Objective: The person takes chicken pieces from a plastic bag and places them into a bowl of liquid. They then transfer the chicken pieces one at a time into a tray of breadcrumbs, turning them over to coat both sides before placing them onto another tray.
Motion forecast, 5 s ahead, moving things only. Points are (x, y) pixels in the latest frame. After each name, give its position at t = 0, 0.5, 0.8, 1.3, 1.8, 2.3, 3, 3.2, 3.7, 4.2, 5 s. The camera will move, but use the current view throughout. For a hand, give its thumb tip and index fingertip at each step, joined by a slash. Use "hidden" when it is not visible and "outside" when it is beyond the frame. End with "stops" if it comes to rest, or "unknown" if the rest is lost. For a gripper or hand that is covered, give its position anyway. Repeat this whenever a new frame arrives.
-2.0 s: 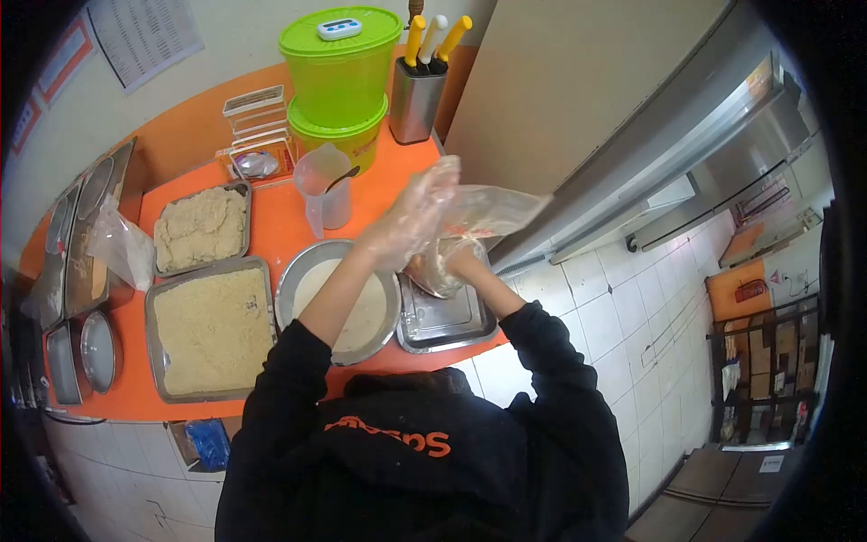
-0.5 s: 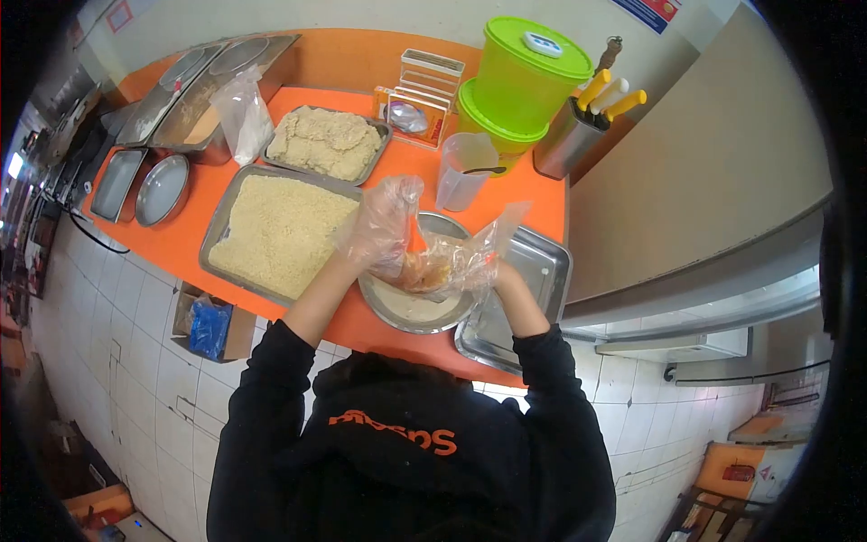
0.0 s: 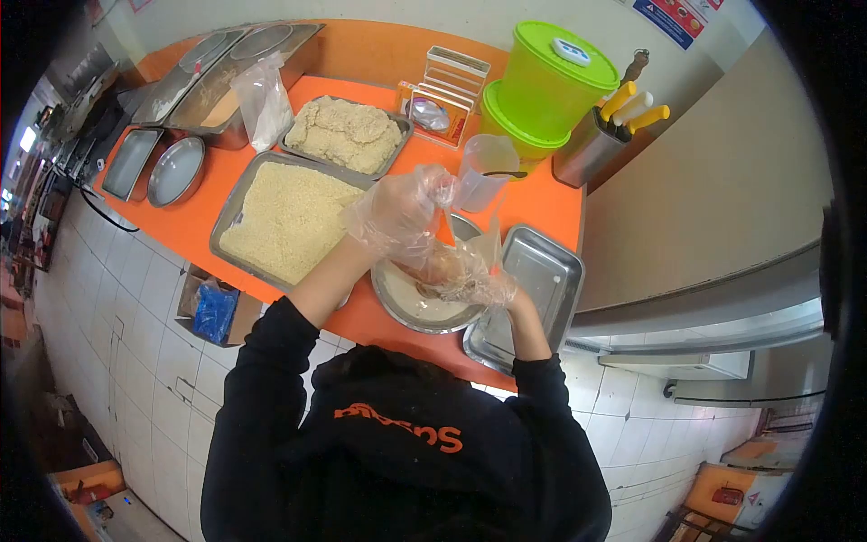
clear plastic bag with orange print: (450, 249) (434, 214) (297, 213) (169, 288) (189, 306) (196, 301) stops
clump of raw chicken pieces: (439, 267) (431, 274) (431, 274) (431, 274) (431, 274) (431, 274) (419, 263) (410, 268) (411, 260) (330, 214) (330, 214)
left hand: (440, 200)/(443, 187) (406, 155)/(407, 136) (173, 205)/(175, 208) (157, 338)/(160, 330) (197, 325)/(200, 322) (190, 356)/(193, 352) (232, 201)/(240, 197) (241, 209)/(247, 208) (226, 185)/(234, 187) (237, 173)/(244, 174) (250, 175)/(256, 176)
right hand: (460, 282)/(448, 263) (460, 291)/(458, 257) (473, 272)/(472, 243) (415, 281)/(415, 258) (386, 253)/(409, 243) (419, 267)/(427, 258) (418, 264)/(423, 256) (423, 263)/(430, 252) (412, 250)/(420, 242) (467, 258)/(481, 259) (454, 274)/(465, 270)

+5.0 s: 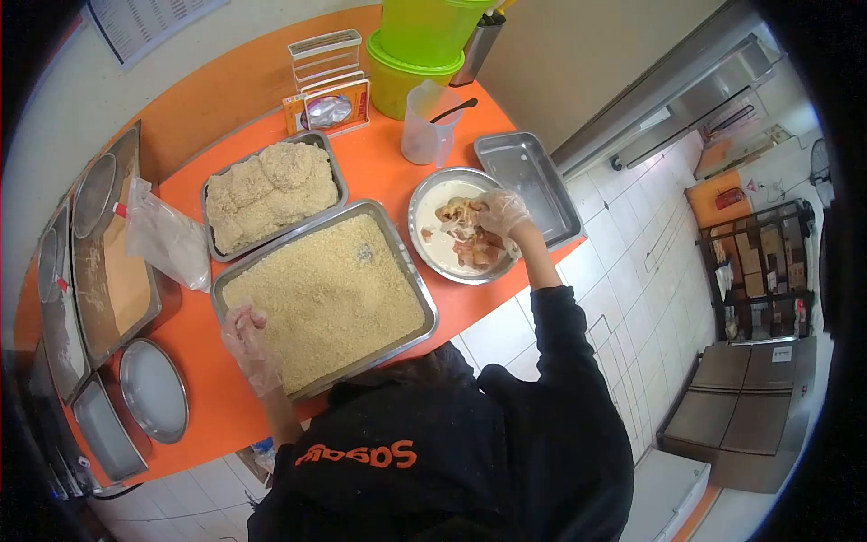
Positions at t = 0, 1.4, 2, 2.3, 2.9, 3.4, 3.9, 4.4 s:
chicken fillet piece: (461, 213) (460, 213) (448, 210) (443, 218) (457, 216) (450, 220) (459, 217) (450, 223)
left hand: (244, 312)/(248, 307) (263, 304)/(272, 301) (253, 314)/(262, 310) (256, 313)/(266, 308) (257, 309)/(266, 306) (257, 312)/(266, 310) stops
right hand: (479, 216)/(480, 207) (478, 215)/(479, 208) (456, 200)/(456, 186) (441, 229)/(436, 205) (469, 189)/(472, 184) (453, 218)/(453, 210) (474, 185)/(478, 181) (448, 230)/(445, 216)

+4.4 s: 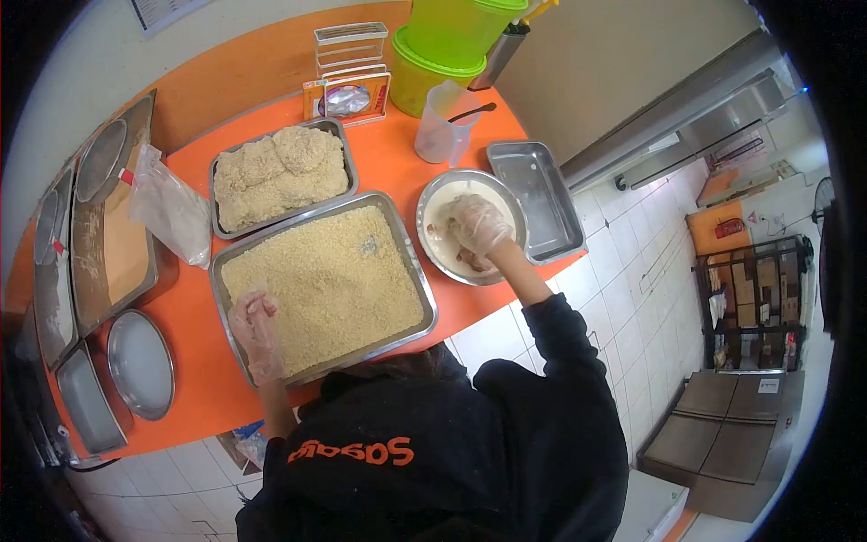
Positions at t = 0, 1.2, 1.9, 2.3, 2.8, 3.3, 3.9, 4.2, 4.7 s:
chicken fillet piece: (457, 224) (467, 211) (461, 217) (483, 210) (482, 211) (307, 298) (322, 290) stops
left hand: (255, 299)/(264, 297) (264, 297)/(273, 294) (360, 281)/(354, 249) (354, 297)/(342, 259) (319, 317)/(303, 296) (272, 366)/(258, 345) (371, 343)/(374, 324) (404, 312)/(406, 288) (278, 315)/(261, 293)
right hand: (455, 230)/(453, 216) (481, 211)/(483, 202) (466, 237)/(456, 213) (501, 198)/(495, 192) (495, 191)/(490, 187) (359, 262)/(358, 242) (480, 227)/(491, 196) (490, 225)/(500, 196) (501, 218)/(513, 192)

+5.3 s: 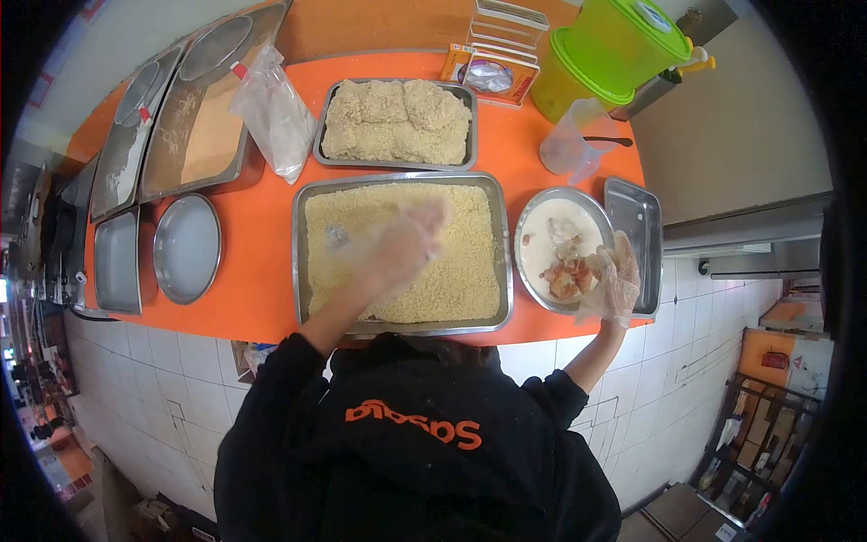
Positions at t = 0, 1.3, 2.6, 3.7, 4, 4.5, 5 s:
chicken fillet piece: (409, 254) (409, 254) (409, 254) (411, 259) (415, 268) (409, 267) (396, 178)
left hand: (435, 252)/(441, 216) (460, 255)/(461, 222) (407, 253)/(415, 224) (442, 256)/(448, 223) (396, 247)/(379, 218) (413, 265)/(405, 230) (380, 167)/(383, 132)

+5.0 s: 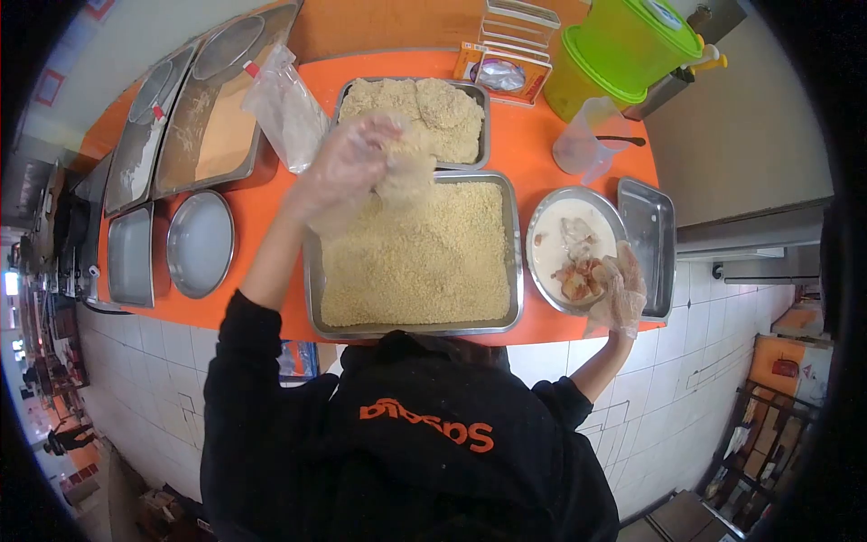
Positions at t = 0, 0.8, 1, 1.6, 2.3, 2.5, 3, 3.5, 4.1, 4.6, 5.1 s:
chicken fillet piece: (405, 176) (381, 106) (378, 113) stops
left hand: (390, 165)/(393, 131) (404, 109)/(401, 85) (407, 114)/(401, 90) (418, 266)/(426, 255) (397, 262)/(407, 249) (380, 261)/(391, 247) (399, 260)/(410, 249) (405, 258)/(414, 248) (400, 255)/(409, 244) (396, 260)/(404, 248) (377, 260)/(386, 247)
right hand: (609, 268)/(624, 248) (610, 264)/(624, 246) (616, 258)/(626, 243) (594, 268)/(591, 255) (572, 229)/(578, 225) (594, 230)/(595, 226) (612, 231)/(616, 232) (565, 234)/(575, 232) (614, 232)/(618, 234) (590, 249)/(593, 243) (592, 231)/(593, 237)

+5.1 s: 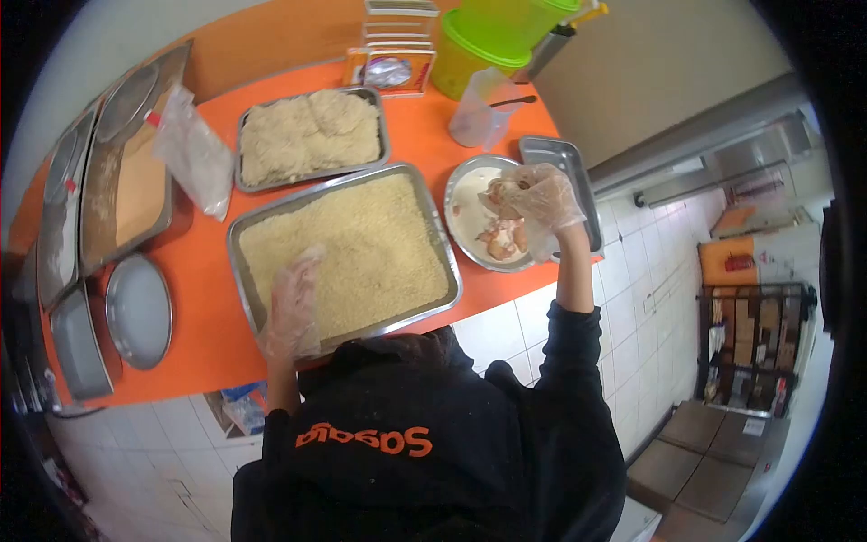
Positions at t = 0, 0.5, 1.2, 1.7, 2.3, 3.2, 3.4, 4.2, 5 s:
chicken fillet piece: (501, 199) (352, 258) (341, 247) (340, 250) (339, 254) (337, 255) (337, 255) (338, 261) (334, 253)
left hand: (311, 273)/(316, 259) (295, 316)/(296, 297) (398, 306)/(399, 272) (393, 231)/(395, 215) (370, 260)/(373, 230) (367, 252)/(344, 215) (373, 260)/(355, 218) (293, 308)/(278, 277) (355, 249)/(348, 214)
right hand: (505, 185)/(507, 192) (370, 232)/(372, 221) (505, 213)/(523, 183) (525, 204)/(542, 177) (537, 206)/(553, 182) (534, 210)/(545, 185) stops

